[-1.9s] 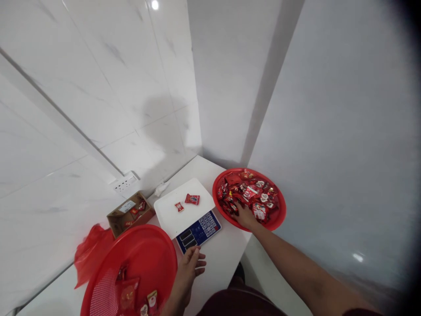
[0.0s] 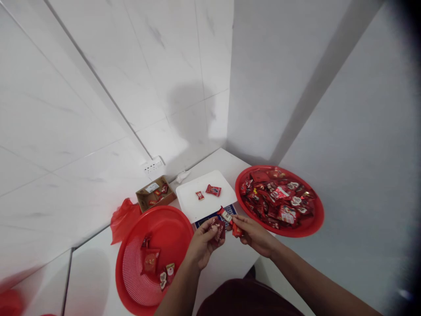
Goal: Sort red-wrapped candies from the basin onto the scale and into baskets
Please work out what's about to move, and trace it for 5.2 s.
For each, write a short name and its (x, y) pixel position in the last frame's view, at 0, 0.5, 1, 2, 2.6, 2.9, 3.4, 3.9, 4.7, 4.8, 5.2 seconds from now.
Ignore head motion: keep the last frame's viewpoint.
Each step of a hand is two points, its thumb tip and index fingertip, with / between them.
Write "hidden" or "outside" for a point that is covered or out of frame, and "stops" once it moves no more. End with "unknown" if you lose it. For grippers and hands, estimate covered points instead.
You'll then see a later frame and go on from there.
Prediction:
white candy with red ends: (226, 215) (212, 200) (204, 194) stops
orange-red candy: (236, 230) (221, 209) (219, 221) (216, 196) stops
dark red candy with white logo: (219, 229) (212, 233) (208, 228) (212, 231) (218, 216) (221, 197) (219, 184) (219, 184) (219, 184) (219, 184) (208, 182)
dark red candy with white logo: (216, 230) (208, 233) (206, 230) (208, 232) (207, 217) (204, 209) (205, 209) (206, 206) stops
left hand: (218, 226)/(217, 219) (212, 230)/(209, 226) (208, 228)/(205, 220) (213, 234)/(208, 223) (211, 218)/(202, 206) (205, 210)/(201, 206) (204, 208)/(202, 206) (201, 203)/(201, 205) (186, 222)/(180, 213) (189, 228)/(182, 217) (195, 240)/(189, 226)
right hand: (231, 218)/(228, 220) (218, 201)/(218, 204) (220, 221)/(219, 215) (219, 207)/(220, 204) (222, 214)/(224, 214) (226, 198)/(228, 198) (218, 195)/(220, 192) (206, 204)/(209, 206) (215, 196)/(219, 182) (214, 197)/(218, 183) (202, 209)/(199, 192)

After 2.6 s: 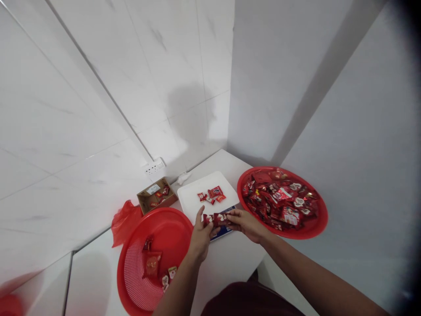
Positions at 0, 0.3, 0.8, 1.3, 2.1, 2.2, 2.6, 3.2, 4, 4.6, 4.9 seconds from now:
dark red candy with white logo: (222, 219) (224, 199) (221, 185) (221, 185) (221, 185) (221, 185) (209, 183) stops
dark red candy with white logo: (209, 219) (206, 211) (207, 211) (208, 208) (209, 207) (209, 207) (209, 207) (209, 207) (203, 200) stops
left hand: (214, 221)/(205, 208) (208, 212)/(203, 208) (207, 210)/(204, 208) (204, 205)/(203, 207) (188, 224)/(182, 215) (191, 231)/(185, 219) (198, 242)/(191, 228) (197, 241)/(191, 228) (199, 243)/(193, 228) (202, 254)/(199, 235) (200, 259)/(198, 239)
right hand: (225, 216)/(228, 216) (228, 200)/(230, 200) (221, 196)/(222, 193) (209, 206)/(211, 208) (217, 198)/(221, 184) (216, 199)/(220, 185) (204, 211)/(201, 194) (203, 196)/(203, 184) (204, 202)/(201, 190) (215, 201)/(210, 193) (227, 200)/(223, 191)

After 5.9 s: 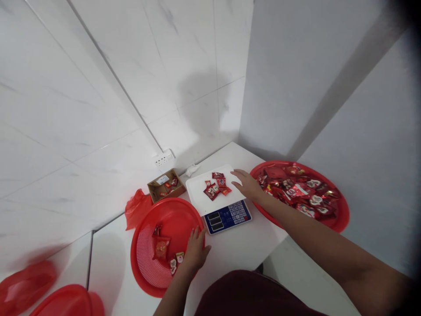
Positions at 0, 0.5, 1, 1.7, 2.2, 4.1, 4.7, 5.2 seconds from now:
red plastic basket: (168, 248) (167, 248) (157, 251) (151, 241) (153, 237) hidden hidden (93, 247)
red plastic basket: (62, 303) (62, 303) (62, 303) (62, 303) (62, 303) (62, 303) (62, 303) (160, 258)
right hand: (233, 181)/(230, 173) (231, 192)/(227, 184) (229, 203)/(223, 192) (261, 195)/(258, 188) (255, 185)/(257, 187) (240, 205)/(238, 206) (244, 205)/(242, 207) (241, 208)/(240, 208)

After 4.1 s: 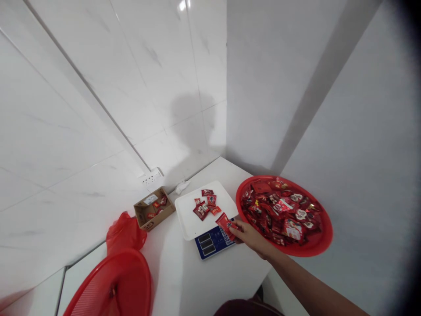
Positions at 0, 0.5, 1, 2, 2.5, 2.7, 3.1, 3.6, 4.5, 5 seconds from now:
red plastic basket: outside outside (143, 298) (154, 273) (154, 273) (154, 273) (153, 281) stops
white candy with red ends: (205, 207) (205, 207) (205, 207) (205, 207) (205, 207) (205, 207) (205, 207) (156, 301) stops
dark red candy with white logo: (201, 212) (201, 212) (201, 212) (203, 212) (190, 228) (176, 245) (174, 248) stops
red candy packet: (226, 226) (230, 225) (228, 227) (251, 211) hidden hidden hidden hidden hidden hidden
right hand: (227, 227)/(226, 228) (232, 227)/(230, 228) (229, 229)/(229, 229) (251, 211)/(251, 210) (213, 208)/(211, 201) (203, 208)/(201, 203) (205, 208)/(204, 205) (179, 224)/(176, 214) (183, 223)/(180, 216) (205, 203)/(204, 199)

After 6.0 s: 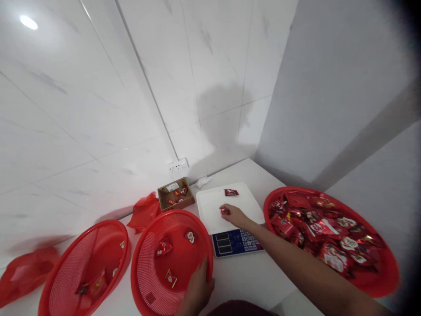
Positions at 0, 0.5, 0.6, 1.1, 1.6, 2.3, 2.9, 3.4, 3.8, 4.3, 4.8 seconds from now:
orange-red candy: (224, 212) (180, 281) stops
dark red candy with white logo: (231, 192) (228, 192) (230, 192) (219, 203) (185, 248) stops
red candy packet: hidden hidden hidden hidden hidden (265, 218) (238, 230) (225, 202) stops
bunch of red and yellow candies: hidden hidden hidden hidden hidden hidden hidden hidden (293, 217) (285, 219) (247, 246)
left hand: (211, 282)/(207, 257) (210, 282)/(206, 257) (211, 284)/(206, 257) (210, 282)/(205, 256) (209, 279)/(204, 256) (236, 244)/(233, 233) (229, 222)/(230, 228) (213, 253)/(211, 235) (212, 259)/(211, 240) (233, 251)/(228, 236) (240, 233)/(240, 231)
right hand: (224, 215)/(219, 210) (230, 199)/(225, 190) (234, 199)/(228, 190) (220, 206)/(216, 202) (236, 224)/(230, 210) (271, 221)/(267, 217) (241, 230)/(238, 232) (233, 204)/(231, 202) (290, 219)/(288, 209) (293, 219)/(287, 207) (249, 237)/(241, 229)

